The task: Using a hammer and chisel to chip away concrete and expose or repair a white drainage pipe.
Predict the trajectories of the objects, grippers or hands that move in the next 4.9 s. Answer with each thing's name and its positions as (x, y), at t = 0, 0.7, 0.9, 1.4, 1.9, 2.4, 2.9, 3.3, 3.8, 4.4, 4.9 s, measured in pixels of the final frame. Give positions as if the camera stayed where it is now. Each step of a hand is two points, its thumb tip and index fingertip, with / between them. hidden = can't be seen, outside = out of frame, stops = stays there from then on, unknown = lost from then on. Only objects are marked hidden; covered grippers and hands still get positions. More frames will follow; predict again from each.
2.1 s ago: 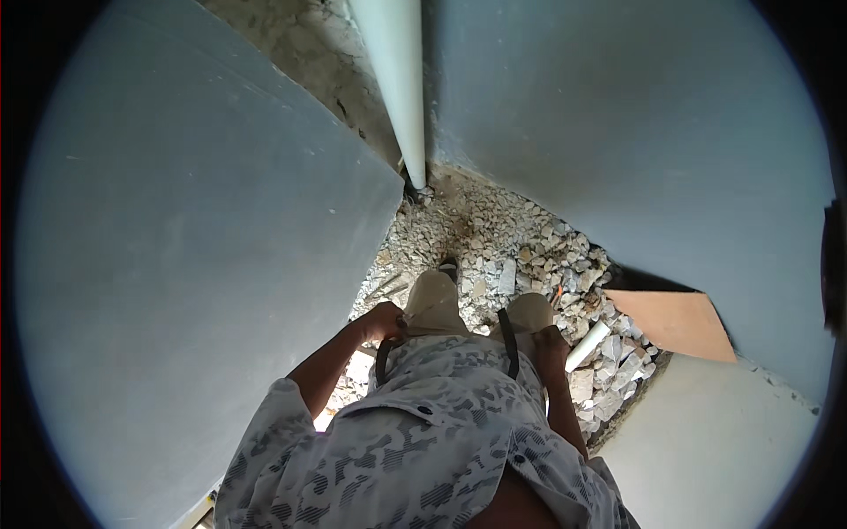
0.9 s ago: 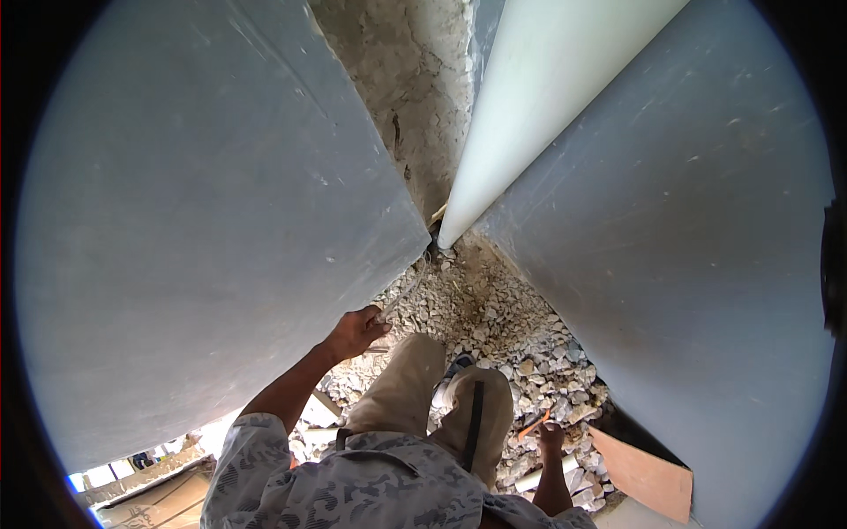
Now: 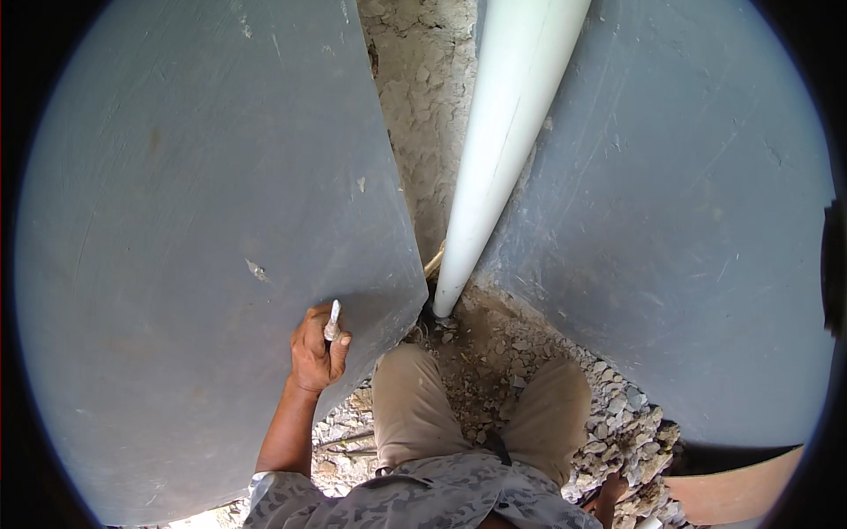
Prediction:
steel chisel with dark grip: (332, 324) (367, 298) (421, 277) (424, 225) (409, 221) (407, 218) (407, 219) (397, 226) (399, 225) (387, 234) (409, 226)
hammer with orange-black handle: hidden (547, 357) (526, 381) (519, 361) (471, 371) (457, 332) (490, 290) (477, 286) (512, 280) (447, 297) (508, 311)
left hand: (351, 333)/(335, 318) (374, 306)/(383, 302) (423, 272)/(437, 275) (418, 202)/(436, 210) (402, 193)/(421, 204) (399, 191)/(420, 203) (402, 192)/(418, 205) (395, 198)/(410, 210) (396, 195)/(412, 208) (387, 206)/(402, 217) (406, 206)/(425, 211)
right hand: (609, 472)/(609, 478) (533, 372)/(537, 365) (500, 378)/(517, 370) (497, 350)/(506, 351) (462, 316)/(478, 326) (460, 306)/(470, 307) (462, 300)/(461, 300) (453, 297)/(466, 312) (463, 293)/(474, 308) (430, 318)/(449, 331) (483, 320)/(484, 318)

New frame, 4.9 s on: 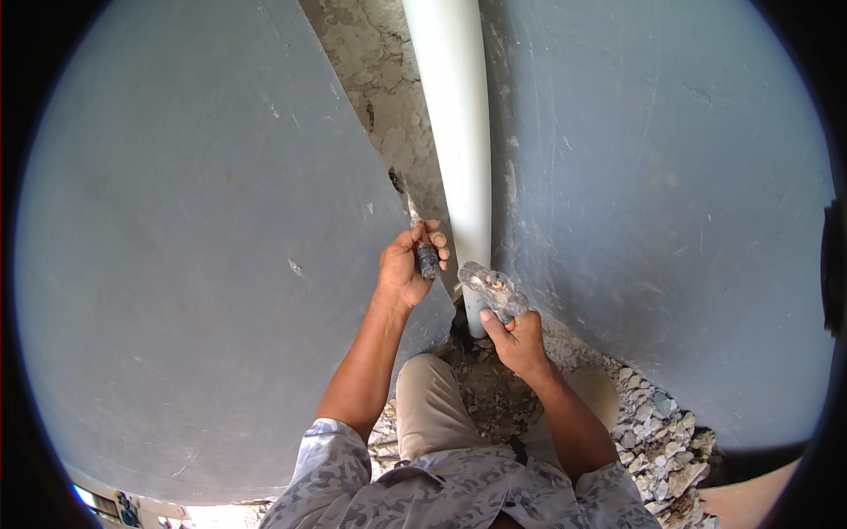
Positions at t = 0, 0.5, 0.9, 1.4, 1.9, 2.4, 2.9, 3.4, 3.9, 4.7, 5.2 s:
steel chisel with dark grip: (421, 238) (427, 233) (412, 236) (442, 232) (438, 327) (403, 235) (403, 229) (387, 324) (394, 309) (384, 457) hidden
hammer with orange-black handle: (496, 298) (511, 338) (462, 351) (475, 304) (483, 322) (558, 306) (638, 397) (657, 493) (645, 495) (585, 498) (585, 498)
long white drainage pipe: (461, 139) (461, 139) (461, 139) (461, 139) (461, 139) (461, 139) (461, 139) (461, 139) (461, 139) (453, 231) (444, 24)
left hand: (417, 222)/(433, 225) (418, 210)/(432, 216) (404, 212)/(422, 218) (445, 231)/(467, 241) (486, 335)/(488, 308) (437, 220)/(421, 212) (424, 227)/(419, 223) (410, 322)/(400, 327) (417, 309)/(408, 307) (390, 462)/(381, 455) (404, 443)/(396, 438)
right hand: (482, 311)/(486, 312) (479, 316)/(493, 320) (460, 312)/(480, 325) (475, 293)/(484, 265) (489, 331)/(491, 310) (550, 309)/(552, 311) (630, 412)/(636, 417) (649, 498)/(654, 502) (640, 354)/(662, 335) (435, 82)/(499, 18) (424, 77)/(493, 7)

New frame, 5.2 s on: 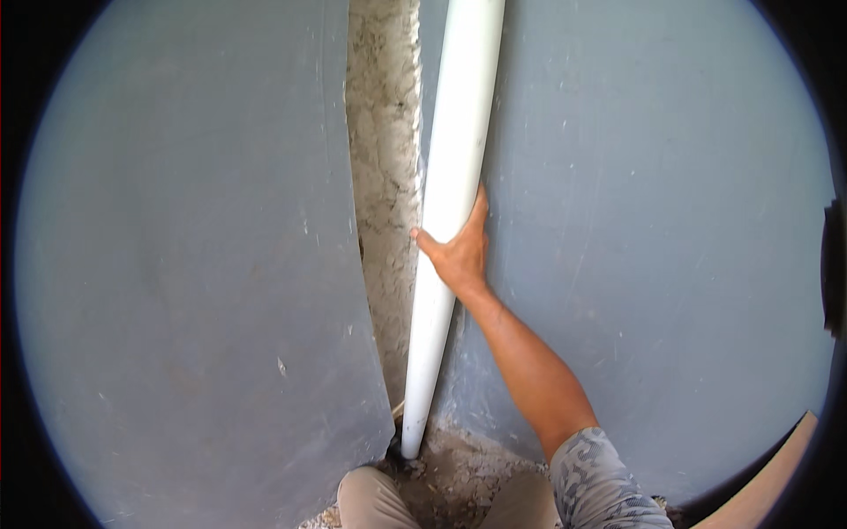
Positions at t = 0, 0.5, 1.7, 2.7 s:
long white drainage pipe: (453, 198) (471, 98) (417, 324) (418, 333)
left hand: outside (372, 468)/(362, 461) (441, 342)/(413, 323) (432, 360)/(422, 343)
right hand: (418, 230)/(480, 182) (421, 235)/(484, 187) (397, 231)/(442, 169) (402, 222)/(446, 185)

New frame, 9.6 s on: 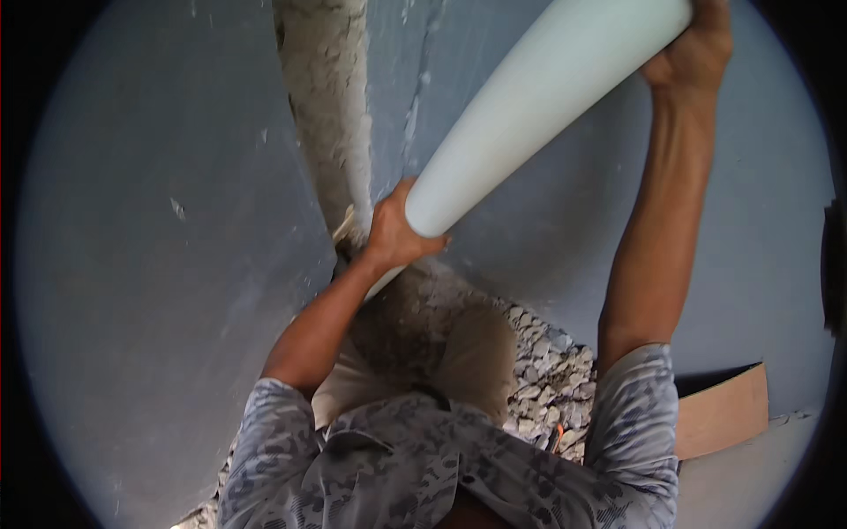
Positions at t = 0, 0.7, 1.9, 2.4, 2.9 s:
long white drainage pipe: (536, 99) (514, 135) hidden hidden (698, 258)
left hand: (440, 239)/(416, 190) (457, 236)/(433, 174) (377, 316)/(368, 324) (382, 316)/(365, 311) (380, 321)/(382, 317)

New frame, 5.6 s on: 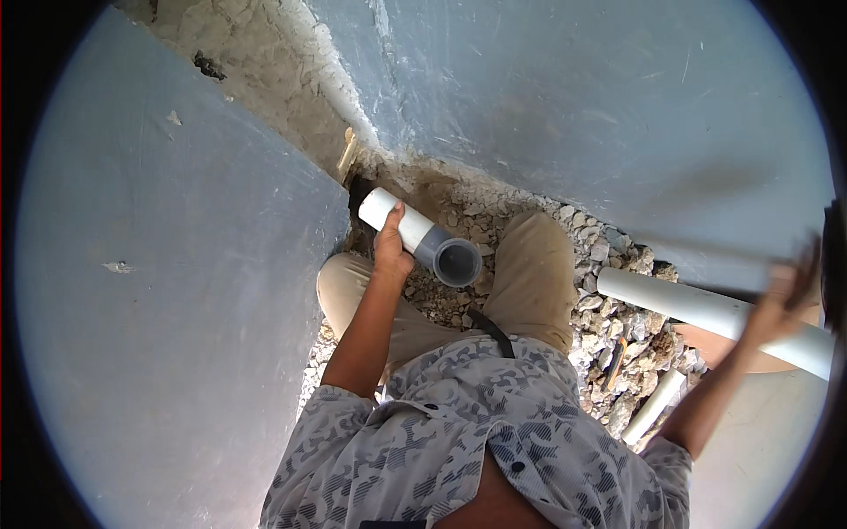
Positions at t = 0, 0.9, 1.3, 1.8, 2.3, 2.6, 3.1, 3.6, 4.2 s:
hammer with orange-black handle: (615, 364) (615, 364) (615, 364) (615, 364) (615, 364) (615, 364) (634, 348) (577, 268) (498, 272)
short white pipe with gray elbow: (418, 234) (364, 283) (328, 421) (371, 458) hidden hidden hidden (375, 465) (375, 465)
left hand: (396, 206)/(400, 207) (373, 250)/(346, 222) (330, 399)/(308, 384) (353, 457)/(331, 462) (381, 409)/(381, 416) (379, 395)/(381, 402) (381, 405)/(385, 412) (385, 415)/(386, 420) (305, 374)/(311, 371)

